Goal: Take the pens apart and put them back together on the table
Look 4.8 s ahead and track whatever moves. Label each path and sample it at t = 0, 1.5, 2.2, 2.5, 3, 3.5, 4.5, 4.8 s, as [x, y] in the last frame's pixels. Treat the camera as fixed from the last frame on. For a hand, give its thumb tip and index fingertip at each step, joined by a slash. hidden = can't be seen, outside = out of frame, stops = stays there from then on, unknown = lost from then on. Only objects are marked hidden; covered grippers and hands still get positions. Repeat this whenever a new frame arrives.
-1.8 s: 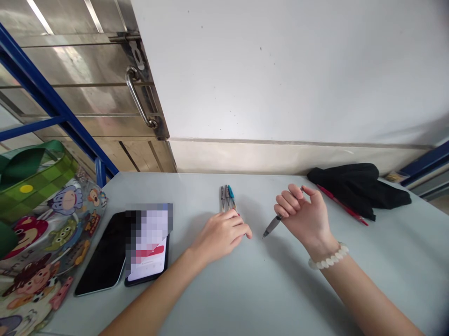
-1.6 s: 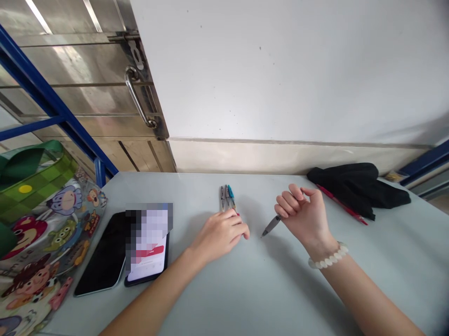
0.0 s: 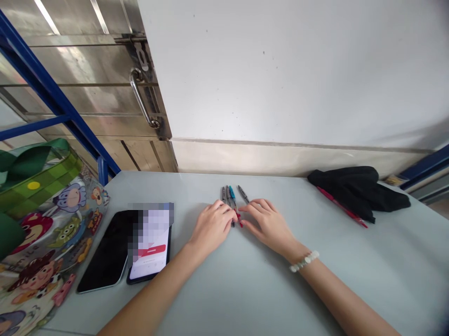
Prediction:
teal and red pen: [236, 205] [255, 218] [244, 216] [244, 214] [245, 216] [243, 213] [247, 208] [245, 209]
left hand: [230, 217]/[235, 222] [249, 221]/[252, 239] [242, 220]/[240, 220] [240, 219]/[239, 218] [241, 221]/[244, 215] [237, 217]/[239, 216] [237, 217]/[244, 212] [236, 216]/[242, 211]
right hand: [244, 220]/[240, 214] [259, 207]/[263, 205] [260, 202]/[260, 207] [257, 205]/[256, 206] [256, 208]/[257, 211] [256, 210]/[256, 211] [284, 196]/[279, 191] [287, 193]/[287, 191]

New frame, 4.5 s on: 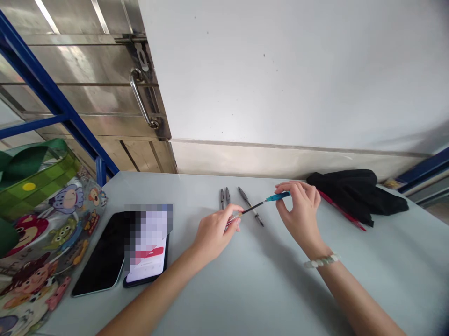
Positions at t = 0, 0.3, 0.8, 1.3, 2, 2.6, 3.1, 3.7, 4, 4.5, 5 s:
teal and red pen: [246, 211] [243, 211] [243, 215] [242, 215] [237, 208] [239, 210] [237, 216] stops
left hand: [235, 219]/[242, 214] [234, 219]/[240, 213] [237, 220]/[243, 215] [237, 221]/[245, 214] [229, 214]/[237, 208] [230, 215]/[239, 210] [234, 218]/[235, 217] [232, 219]/[234, 222] stops
right hand: [282, 199]/[277, 194] [286, 195]/[286, 193] [261, 200]/[264, 207] [260, 202]/[255, 199] [267, 200]/[265, 199] [260, 206]/[256, 202] [246, 216]/[250, 216] [246, 216]/[250, 227] [244, 222]/[245, 219] stops

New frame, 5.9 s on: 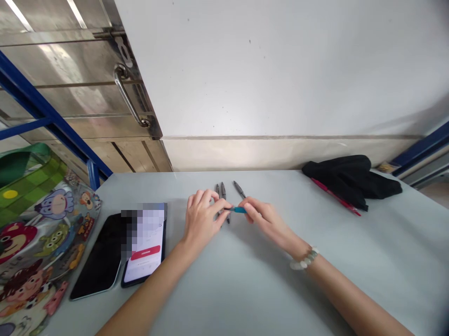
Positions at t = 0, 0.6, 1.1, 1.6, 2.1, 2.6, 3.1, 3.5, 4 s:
gray pen with pale band: [240, 191] [240, 191] [240, 191] [240, 191] [240, 191] [240, 191] [240, 191] [237, 195] [241, 200]
teal and red pen: [230, 208] [232, 222] [264, 211] [275, 212] [275, 208] [260, 189] [242, 199] [238, 202] [236, 204]
left hand: [228, 208]/[229, 207] [235, 214]/[240, 219] [234, 220]/[250, 219] [232, 227]/[243, 235] [233, 228]/[242, 236] [232, 226]/[241, 234] [228, 217]/[233, 213] [229, 223]/[231, 214] [240, 219]/[242, 209]
right hand: [245, 203]/[239, 214] [250, 195]/[240, 198] [274, 183]/[269, 187] [289, 182]/[294, 194] [289, 178]/[293, 194] [280, 177]/[267, 186] [246, 209]/[242, 203] [242, 217]/[238, 210] [247, 200]/[243, 197]

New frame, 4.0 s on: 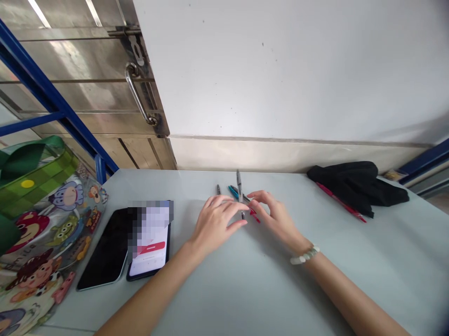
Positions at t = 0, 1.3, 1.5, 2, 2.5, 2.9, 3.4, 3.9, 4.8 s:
gray pen with pale band: [249, 201] [243, 194] [248, 193] [261, 191] stops
teal and red pen: [244, 204] [243, 201] [245, 201] [259, 196] [259, 203] stops
gray pen: [241, 194] [242, 200] [242, 199] [240, 199] [242, 204] [247, 207] [251, 210] [245, 207] [244, 207]
left hand: [246, 220]/[248, 210] [234, 211]/[235, 206] [234, 210]/[235, 205] [233, 210]/[234, 205] [233, 213]/[235, 207] [237, 217]/[239, 211] [239, 213]/[247, 227] [234, 210]/[238, 210] [234, 212]/[236, 210]
right hand: [253, 201]/[248, 198] [257, 210]/[250, 204] [259, 210]/[252, 200] [263, 202]/[258, 194] [244, 219]/[254, 207] [253, 200]/[253, 202] [260, 198]/[260, 207] [259, 196]/[259, 200] [258, 199]/[257, 198]

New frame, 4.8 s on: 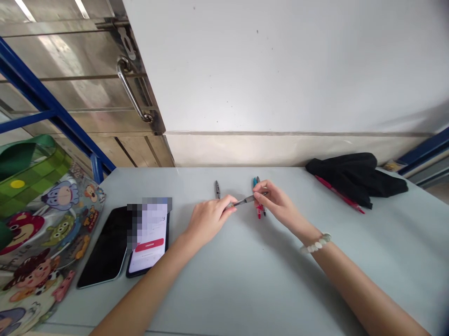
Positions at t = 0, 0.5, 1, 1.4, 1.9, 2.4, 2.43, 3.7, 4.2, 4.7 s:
left hand: [233, 207]/[235, 205] [233, 208]/[245, 200] [228, 202]/[239, 197] [237, 206]/[235, 205] [234, 207]/[237, 209] [237, 209]/[235, 210] [236, 208]/[234, 209] [230, 204]/[229, 208] [229, 204]/[229, 207] [230, 203]/[232, 205]
right hand: [256, 193]/[255, 192] [259, 188]/[260, 191] [253, 197]/[253, 194] [245, 206]/[243, 206] [246, 205]/[245, 210] [246, 207]/[245, 210] [247, 206]/[246, 208] [260, 196]/[256, 194] [262, 195]/[260, 191] [256, 198]/[253, 194]

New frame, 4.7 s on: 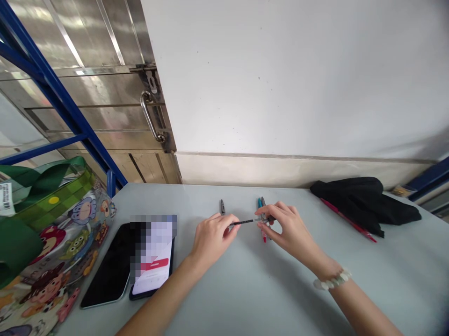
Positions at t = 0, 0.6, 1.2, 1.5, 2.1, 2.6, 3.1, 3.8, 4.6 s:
gray pen: [238, 223] [239, 223] [239, 224] [241, 226] [243, 230] [243, 226] [242, 227] [241, 230] [242, 231]
left hand: [235, 225]/[236, 226] [235, 225]/[236, 228] [235, 226]/[236, 229] [236, 228]/[238, 231] [240, 233]/[241, 231] [237, 229]/[244, 222] [238, 229]/[240, 224] [234, 229]/[235, 231] [235, 229]/[236, 233]
right hand: [261, 221]/[258, 217] [263, 220]/[260, 217] [261, 222]/[258, 221] [256, 225]/[254, 223] [256, 231]/[248, 229] [252, 229]/[248, 223] [250, 234]/[249, 228] [250, 232]/[251, 231] [250, 228]/[252, 235]

